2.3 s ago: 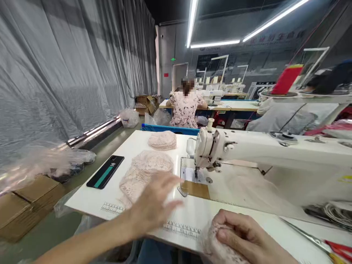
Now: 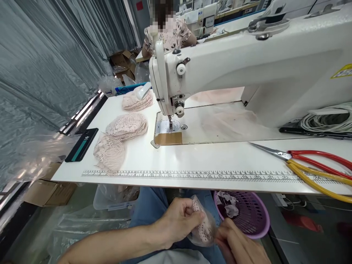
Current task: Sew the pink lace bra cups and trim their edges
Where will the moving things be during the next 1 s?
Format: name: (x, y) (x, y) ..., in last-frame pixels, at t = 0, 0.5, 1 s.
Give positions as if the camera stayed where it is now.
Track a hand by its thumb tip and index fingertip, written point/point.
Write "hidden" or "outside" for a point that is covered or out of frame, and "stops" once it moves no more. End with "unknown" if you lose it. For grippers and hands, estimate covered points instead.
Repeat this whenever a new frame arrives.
pink lace bra cup: (202, 224) (186, 178) (174, 143)

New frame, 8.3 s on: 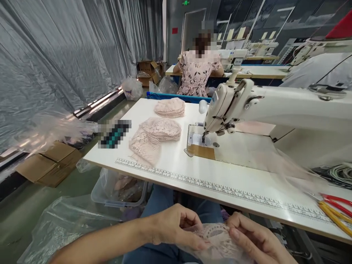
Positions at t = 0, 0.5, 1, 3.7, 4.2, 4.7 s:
pink lace bra cup: (216, 243) (202, 254) (198, 254) hidden hidden hidden
pink lace bra cup: (145, 148) (145, 148) (145, 148) (207, 252) (200, 244) (206, 245)
left hand: (211, 261)/(202, 240) (193, 261)/(194, 255) (186, 261)/(194, 257) (211, 238)/(211, 238) (202, 228)/(207, 231) (210, 252)/(203, 243)

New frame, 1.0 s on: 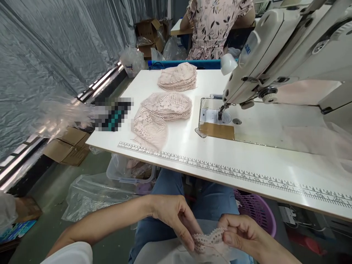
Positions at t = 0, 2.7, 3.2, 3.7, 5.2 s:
pink lace bra cup: (150, 129) (218, 234) (211, 229) (217, 229) (211, 233)
left hand: (197, 254)/(206, 243) (225, 226)/(224, 223) (216, 221)/(220, 217) (225, 243)/(215, 229) (208, 234)/(206, 238)
right hand: (221, 234)/(222, 243) (226, 219)/(219, 207) unknown

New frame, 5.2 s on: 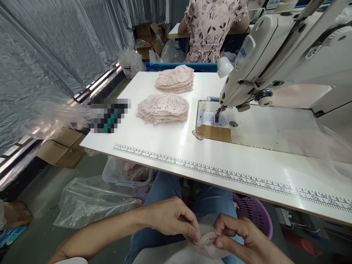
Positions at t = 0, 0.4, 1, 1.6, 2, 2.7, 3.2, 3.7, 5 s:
pink lace bra cup: (208, 239) (204, 247) (201, 247) (202, 241) (202, 241) (201, 238) (200, 239) (201, 241) (194, 245)
left hand: (205, 241)/(203, 244) (201, 251)/(201, 249) (190, 251)/(193, 248) outside/(196, 243) (196, 259)/(193, 243) (205, 254)/(195, 242) (204, 251)/(199, 242) (205, 258)/(195, 243) (183, 249)/(194, 243)
right hand: (210, 234)/(220, 244) (207, 244)/(209, 254) (210, 241)/(214, 252) (204, 235)/(211, 247) (204, 238)/(214, 250) (202, 239)/(207, 251) (200, 239)/(209, 254) (201, 244)/(205, 249) unknown

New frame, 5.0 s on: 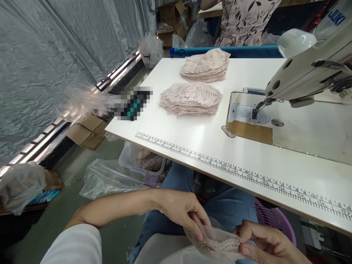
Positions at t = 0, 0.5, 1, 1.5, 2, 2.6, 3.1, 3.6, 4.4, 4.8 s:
pink lace bra cup: (217, 245) (218, 242) (223, 242) (225, 237) (228, 243) (229, 244) (224, 243) (222, 242) (221, 241) (222, 244)
left hand: (205, 246)/(215, 243) (207, 239)/(206, 238) (211, 248)/(213, 239) (223, 257)/(218, 241) (232, 255)/(220, 242) (230, 252)/(221, 241) (230, 256)/(219, 243) outside/(220, 246) (229, 254)/(219, 245) (225, 262)/(218, 247)

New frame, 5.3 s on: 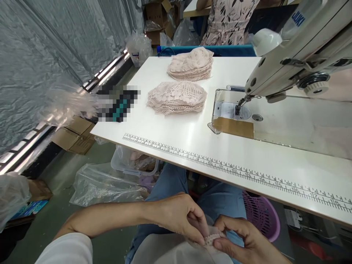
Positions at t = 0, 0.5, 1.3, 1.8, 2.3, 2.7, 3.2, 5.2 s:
pink lace bra cup: (211, 241) (211, 244) (212, 242) (213, 236) hidden (163, 35) (182, 54) outside
left hand: (212, 254)/(209, 241) (208, 260)/(205, 245) (229, 259)/(209, 244) (223, 246)/(214, 241) (115, 156)/(151, 160) (145, 19)/(146, 20) (174, 51)/(172, 45) (203, 183)/(202, 156)
right hand: (209, 239)/(216, 248) (212, 238)/(220, 247) (211, 236)/(220, 250) (214, 238)/(220, 248) (205, 89)/(206, 118) outside/(191, 4) (201, 43)/(206, 40) unknown

